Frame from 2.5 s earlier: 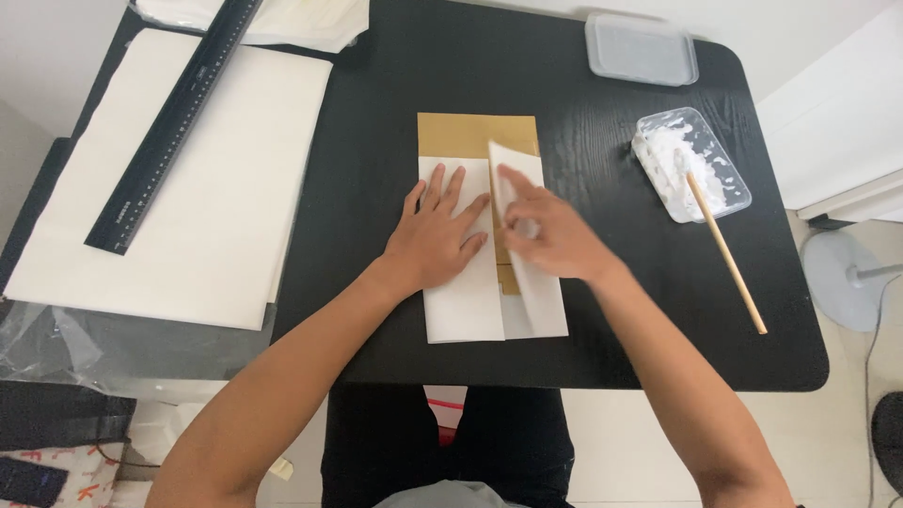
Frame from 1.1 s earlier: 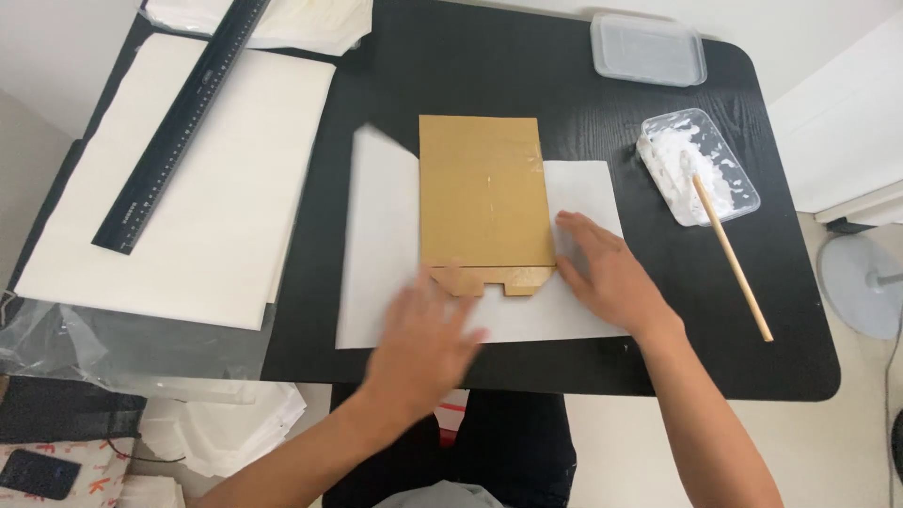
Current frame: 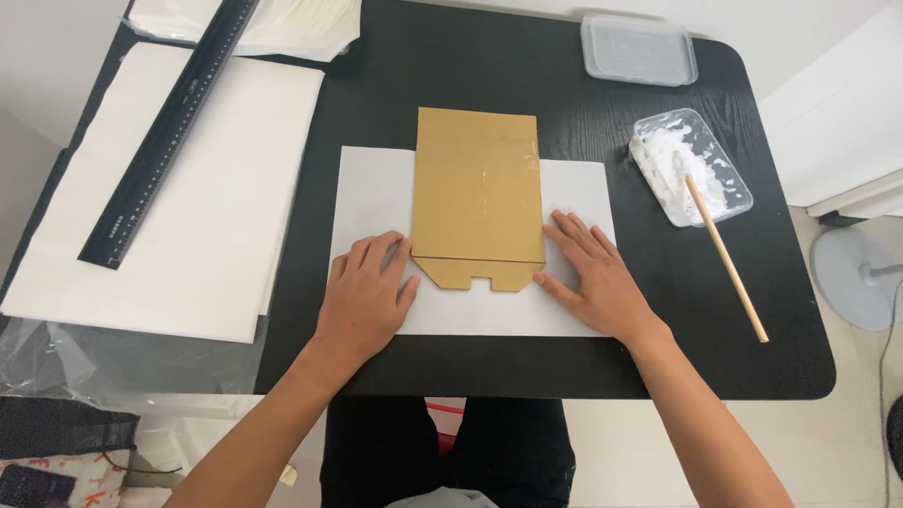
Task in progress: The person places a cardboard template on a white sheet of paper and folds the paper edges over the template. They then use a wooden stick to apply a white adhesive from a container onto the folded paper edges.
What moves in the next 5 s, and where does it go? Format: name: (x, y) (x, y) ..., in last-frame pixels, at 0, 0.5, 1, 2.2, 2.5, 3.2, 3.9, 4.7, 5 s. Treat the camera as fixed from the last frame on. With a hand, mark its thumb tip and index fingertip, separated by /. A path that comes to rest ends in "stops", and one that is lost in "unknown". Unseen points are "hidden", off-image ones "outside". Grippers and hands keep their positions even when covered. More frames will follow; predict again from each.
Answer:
left hand: (414, 278)/(407, 247) (415, 277)/(407, 247) (415, 278)/(408, 247) (399, 254)/(377, 212) (412, 230)/(387, 189) (442, 214)/(426, 212) (474, 212)/(460, 236) (466, 246)/(473, 231) (466, 248)/(474, 232)
right hand: (531, 277)/(542, 230) (532, 274)/(542, 230) (532, 274)/(541, 230) (536, 265)/(552, 224) (541, 263)/(553, 222) (556, 256)/(568, 219) (548, 265)/(552, 238) (595, 236)/(631, 206) (529, 226)/(534, 220)

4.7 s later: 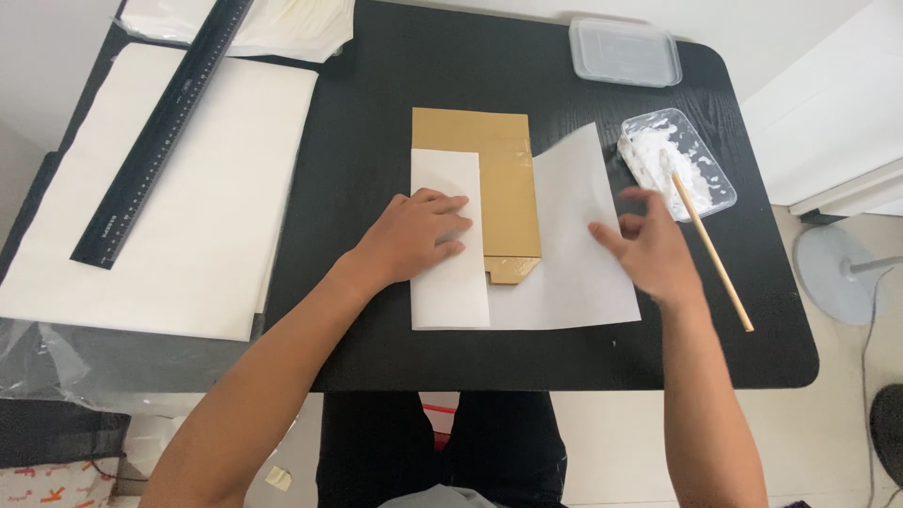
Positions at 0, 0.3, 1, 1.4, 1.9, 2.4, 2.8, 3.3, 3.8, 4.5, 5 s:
white paper sheet: (483, 237) (477, 240) (476, 238) (475, 237) (476, 238) (473, 244) (472, 244) (472, 246) (465, 251) (452, 263) (467, 263)
brown cardboard template: (480, 193) (480, 193) (480, 193) (480, 193) (480, 193) (467, 199) (467, 198) (466, 200) (458, 204) (438, 214) (441, 215)
left hand: (462, 242)/(469, 227) (463, 244)/(470, 229) (465, 244)/(467, 224) (462, 243)/(464, 230) (410, 270)/(426, 250) (405, 414)/(432, 388) (455, 224)/(474, 209) (453, 230)/(470, 225) (446, 237)/(466, 227) (429, 250)/(451, 232) (422, 248)/(453, 213)
right hand: (589, 231)/(622, 202) (525, 221)/(529, 216) (471, 229)/(476, 229) (476, 215)/(467, 196) (474, 216)/(470, 200) (472, 220)/(468, 209) (481, 225)/(477, 211) (491, 255)/(516, 212) (512, 375)/(543, 314) (506, 385)/(513, 354) (561, 366)/(577, 324)

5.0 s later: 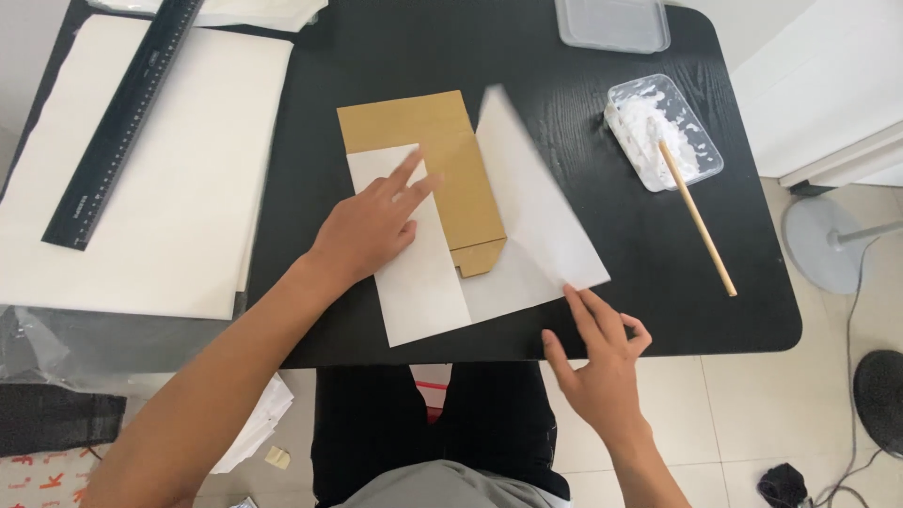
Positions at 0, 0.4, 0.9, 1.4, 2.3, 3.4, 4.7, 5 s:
wooden glue stick: (694, 212) (705, 209) (810, 110) (799, 84) (699, 122) (659, 142) (781, 190) (806, 135)
left hand: (405, 219)/(436, 183) (423, 205)/(433, 203) (511, 158)/(516, 173) (516, 160)/(522, 172) (521, 164)/(531, 162) (522, 166)/(533, 162) (511, 159)/(528, 163) (511, 158)/(526, 164)
right hand: (547, 333)/(562, 291) (680, 251)/(711, 231) (760, 102)/(751, 114) (764, 87)/(756, 102) (659, 120)/(650, 126) (614, 134)/(612, 134) (740, 174)/(723, 190) (769, 129)/(753, 149)

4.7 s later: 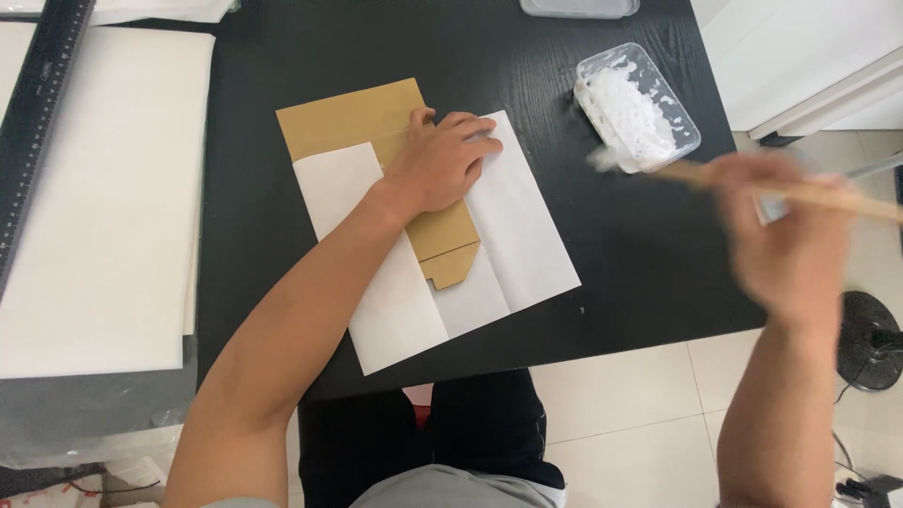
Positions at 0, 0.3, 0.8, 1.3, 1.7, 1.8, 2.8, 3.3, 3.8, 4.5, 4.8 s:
wooden glue stick: (769, 189) (789, 116) (755, 202) (741, 239) (759, 277) (768, 275) (813, 162) (810, 127) (760, 243) (716, 175) (690, 193)
left hand: (476, 154)/(495, 156) (476, 153)/(493, 158) (480, 157)/(494, 157) (495, 175)/(495, 158) stops
right hand: (721, 166)/(704, 182) (748, 107)/(732, 128) (713, 180)/(697, 205) (653, 222)/(647, 230) (657, 262)/(654, 272) (670, 269)/(666, 277) (798, 147)/(767, 177) (773, 113)/(742, 149) (687, 235)/(675, 246) (635, 165)/(626, 180) (617, 181)/(611, 190)

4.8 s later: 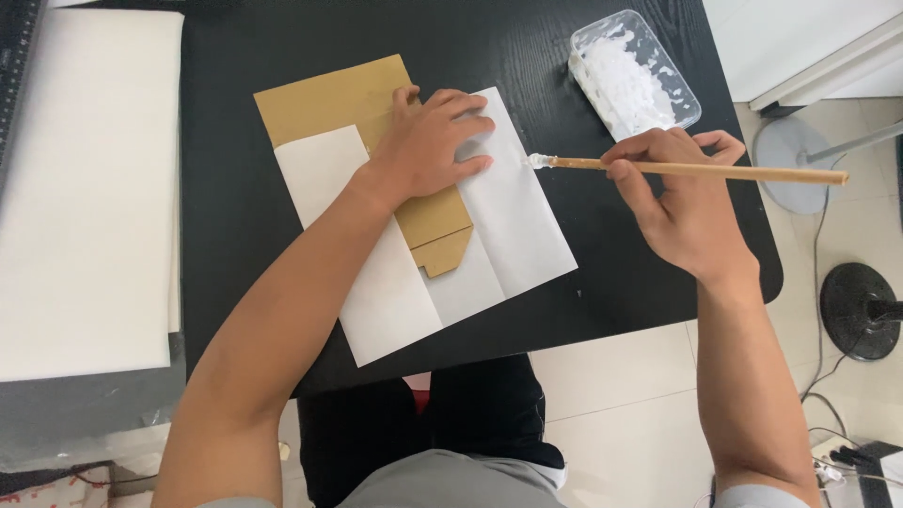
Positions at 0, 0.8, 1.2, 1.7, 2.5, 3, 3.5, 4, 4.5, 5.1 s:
wooden glue stick: (691, 169) (726, 215) (739, 219) (750, 216) (801, 78) (758, 209) (762, 239) (763, 229) (720, 155) (716, 182)
right hand: (614, 158)/(607, 168) (637, 209)/(628, 208) (661, 209)/(652, 209) (661, 214)/(652, 217) (744, 82)/(730, 95) (722, 194)/(708, 217) (691, 231)/(688, 251) (692, 222)/(687, 243) (642, 140)/(637, 145) (629, 168)/(627, 184)

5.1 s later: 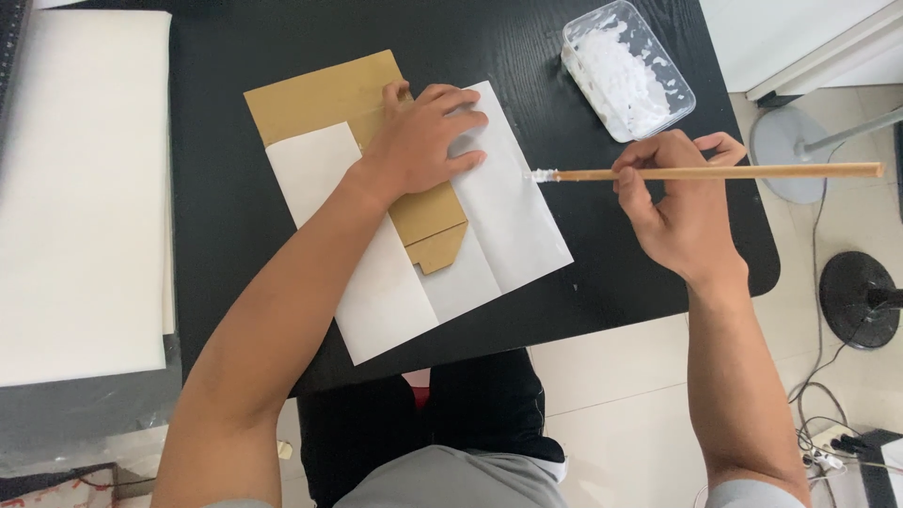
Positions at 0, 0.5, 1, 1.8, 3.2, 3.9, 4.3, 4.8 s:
wooden glue stick: (710, 172) (665, 111) (655, 122) (736, 227) (767, 163) (756, 242) (758, 226) (750, 215)
left hand: (480, 151)/(480, 132) (480, 151)/(477, 115) stops
right hand: (622, 160)/(620, 177) (603, 103)/(596, 100) (592, 113)/(583, 115) (656, 213)/(647, 226) (768, 147)/(753, 167) (696, 229)/(686, 244) (690, 219)/(678, 241) (694, 206)/(679, 228)

